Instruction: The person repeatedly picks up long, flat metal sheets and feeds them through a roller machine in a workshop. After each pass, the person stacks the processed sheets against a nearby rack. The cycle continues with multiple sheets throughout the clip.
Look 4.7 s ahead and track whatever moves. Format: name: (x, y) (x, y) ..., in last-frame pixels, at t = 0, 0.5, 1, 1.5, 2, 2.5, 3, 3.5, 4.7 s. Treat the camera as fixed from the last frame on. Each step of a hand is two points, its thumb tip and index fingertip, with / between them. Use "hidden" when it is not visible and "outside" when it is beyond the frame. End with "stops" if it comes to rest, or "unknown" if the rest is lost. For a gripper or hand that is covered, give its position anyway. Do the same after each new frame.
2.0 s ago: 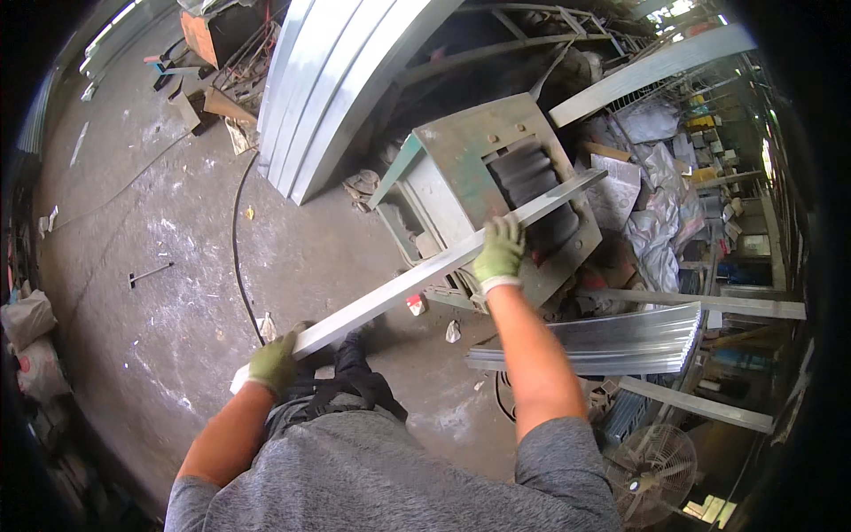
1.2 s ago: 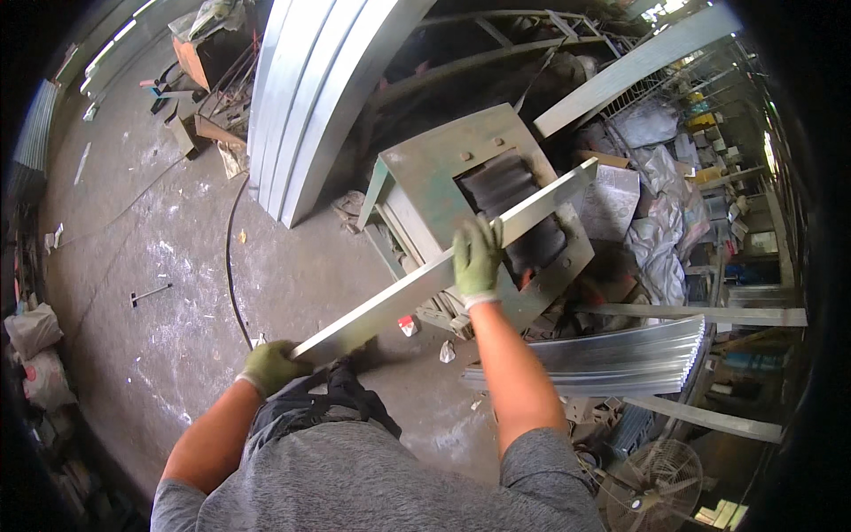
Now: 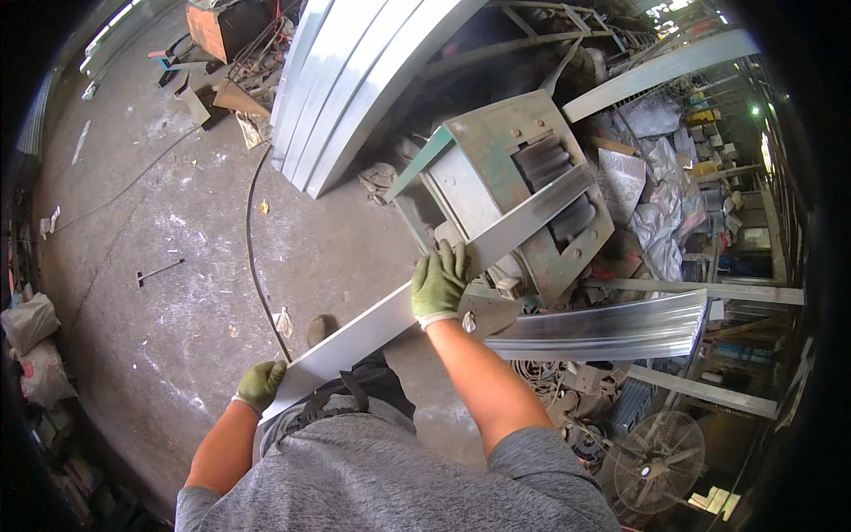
long flat silver metal strip: (415, 301) (437, 283) (441, 281) (436, 285) (482, 255) (455, 273) (416, 301) (472, 263) (474, 260)
left hand: (283, 364)/(276, 378) (307, 353)/(300, 360) (310, 353)/(302, 360) (290, 356)/(282, 365) (390, 345)/(385, 314) (340, 369)/(345, 344) (276, 405)/(280, 381) (351, 350)/(349, 325) (389, 312)/(369, 320)
right hand: (422, 262)/(432, 250) (449, 242)/(458, 231) (447, 244)/(456, 231) (426, 270)/(428, 268) (510, 196)/(512, 219) (456, 225)/(467, 249) (365, 294)/(381, 314) (474, 218)/(482, 242) (482, 206)/(487, 222)

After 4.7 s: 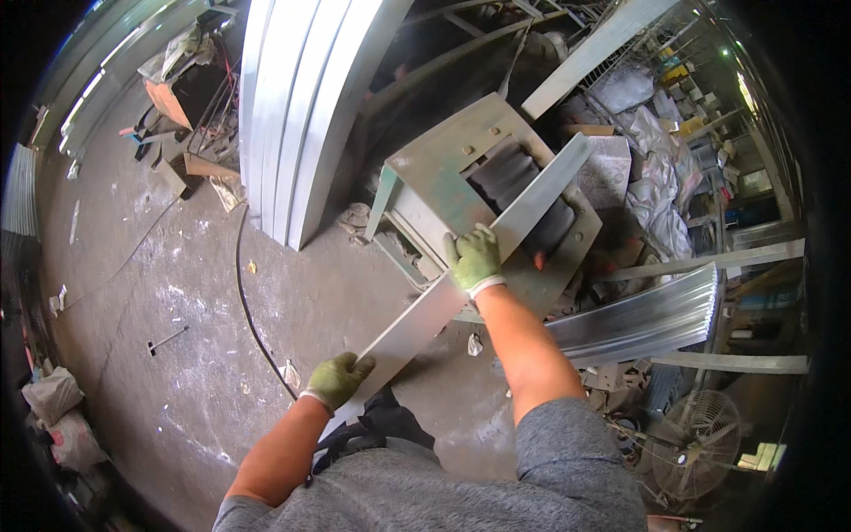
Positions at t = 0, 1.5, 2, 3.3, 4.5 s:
long flat silver metal strip: (448, 295) (422, 303) (379, 329) (413, 286) (261, 118)
left hand: (370, 361)/(356, 370) (330, 369)/(323, 374) (252, 413)/(254, 426) (382, 376)/(355, 293) (288, 153)/(264, 122)
right hand: (446, 238)/(458, 251) (412, 260)/(422, 273) (318, 347)/(328, 349) (364, 338)/(363, 317) (471, 381)/(469, 383)

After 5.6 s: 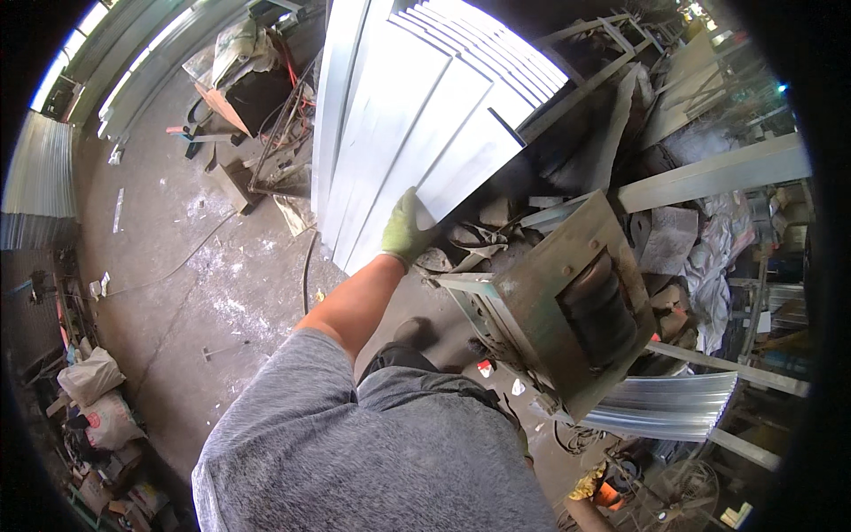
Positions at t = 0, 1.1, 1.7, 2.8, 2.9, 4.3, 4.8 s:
long flat silver metal strip: (436, 190) (431, 176) (421, 170) (421, 170) (421, 170) hidden hidden
left hand: (442, 225)/(411, 186) (444, 205)/(415, 180) (395, 321)/(382, 309) (334, 378)/(322, 372) (337, 369)/(326, 363) (312, 468)/(324, 469) (234, 476)/(245, 478)
right hand: (501, 419)/(495, 412) (501, 423)/(495, 416) (500, 410)/(497, 406) (495, 387)/(496, 385) (493, 382)/(493, 381) (230, 347)/(237, 334) (169, 363)/(173, 352)

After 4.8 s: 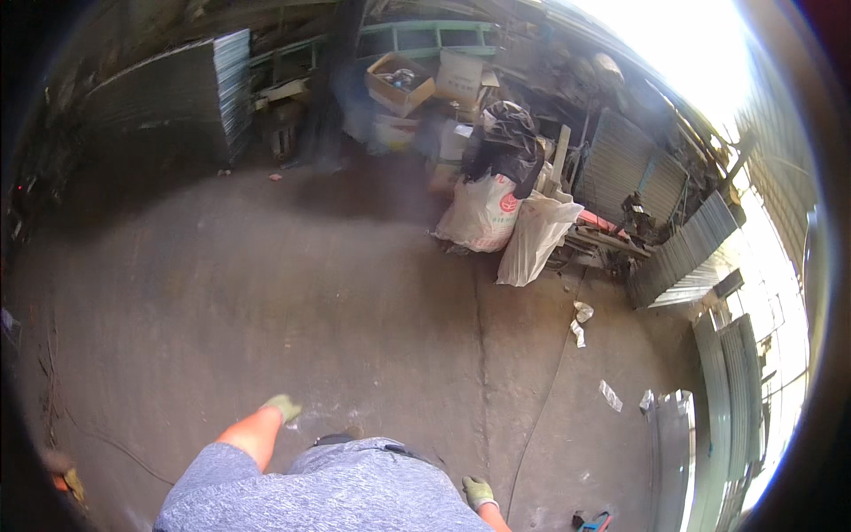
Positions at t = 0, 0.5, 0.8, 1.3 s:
left hand: (300, 410)/(289, 406) (336, 326)/(327, 327) (307, 360)/(295, 366) (404, 167)/(392, 174)
right hand: (463, 480)/(466, 479) (469, 426)/(473, 434) (500, 310)/(501, 314) (484, 293)/(485, 304)

